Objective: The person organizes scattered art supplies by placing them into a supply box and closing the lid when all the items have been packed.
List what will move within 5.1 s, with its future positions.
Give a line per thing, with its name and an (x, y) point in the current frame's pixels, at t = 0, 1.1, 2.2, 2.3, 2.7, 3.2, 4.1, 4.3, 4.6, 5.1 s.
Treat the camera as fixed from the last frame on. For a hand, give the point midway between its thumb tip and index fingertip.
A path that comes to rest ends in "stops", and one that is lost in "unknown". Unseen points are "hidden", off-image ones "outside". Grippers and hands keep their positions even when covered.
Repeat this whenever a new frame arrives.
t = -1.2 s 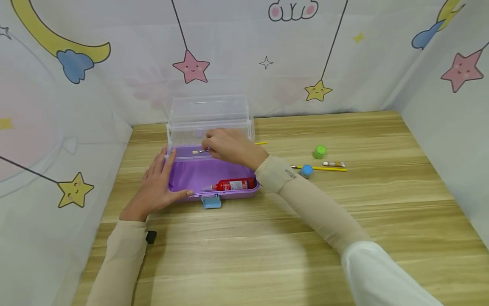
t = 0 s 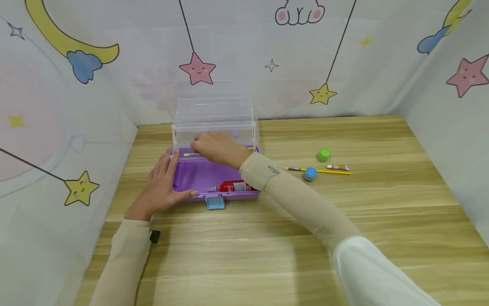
right hand: (196, 154) (205, 156) (226, 147) (231, 145) (251, 144) (276, 151) (286, 168) stops

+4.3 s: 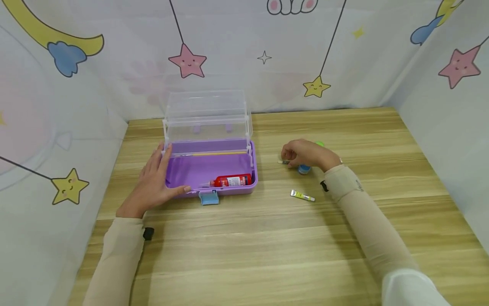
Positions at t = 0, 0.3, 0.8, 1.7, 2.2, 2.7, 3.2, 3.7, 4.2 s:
yellow-handled paintbrush: (309, 163) (309, 163) (311, 163) (311, 163) (311, 159) (310, 153) (306, 147) (302, 141) (291, 137)
right hand: (281, 164) (281, 164) (281, 163) (285, 163) (285, 158) (282, 154) (277, 147) (271, 142) (261, 137)

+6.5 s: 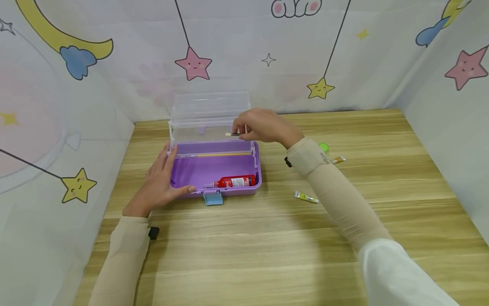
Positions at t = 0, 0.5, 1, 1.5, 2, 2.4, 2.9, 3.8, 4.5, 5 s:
yellow-handled paintbrush: (264, 134) (257, 134) (249, 134) (235, 137) (222, 141) (215, 144) (211, 146) (212, 153) stops
right hand: (234, 138) (227, 138) (217, 139) (206, 143) (193, 147) (187, 149) (184, 149) (199, 153) (219, 141) (243, 140)

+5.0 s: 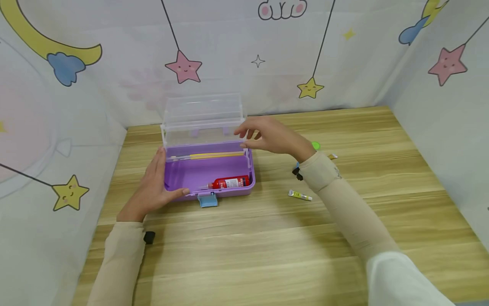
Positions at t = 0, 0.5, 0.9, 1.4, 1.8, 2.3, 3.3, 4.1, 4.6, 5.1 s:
yellow-green paint tube: (300, 196) (300, 196) (300, 196) (300, 196) (300, 197) (298, 197) (294, 192) (275, 157) (261, 140) (246, 132)
right hand: (235, 141) (260, 153) (275, 172) (290, 191) (292, 198) (291, 200) (288, 193) (267, 159) (254, 144) (240, 135)

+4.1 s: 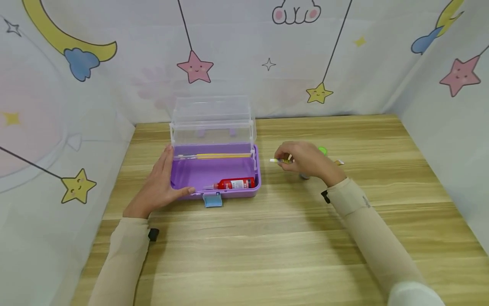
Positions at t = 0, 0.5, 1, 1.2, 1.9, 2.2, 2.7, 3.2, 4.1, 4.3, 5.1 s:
yellow-green paint tube: (282, 161) (269, 143) (255, 134) (251, 130) (239, 119) (235, 118) (234, 119) (236, 123) stops
right hand: (273, 162) (261, 146) (248, 137) (244, 133) (232, 123) (229, 121) (228, 121) (229, 123) (262, 126) (273, 134) (321, 152)

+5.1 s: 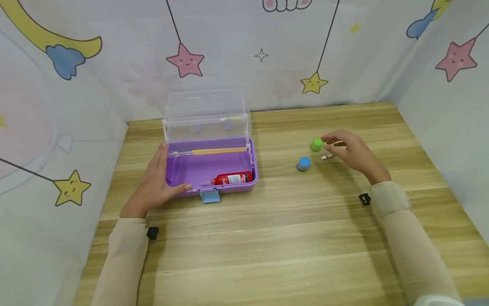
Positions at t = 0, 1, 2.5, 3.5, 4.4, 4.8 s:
ochre-brown paint tube: (330, 156) (329, 156) (330, 154) (330, 146) (310, 132) (297, 125)
right hand: (317, 144) (322, 157) (323, 156) (322, 148) (303, 133) (289, 127)

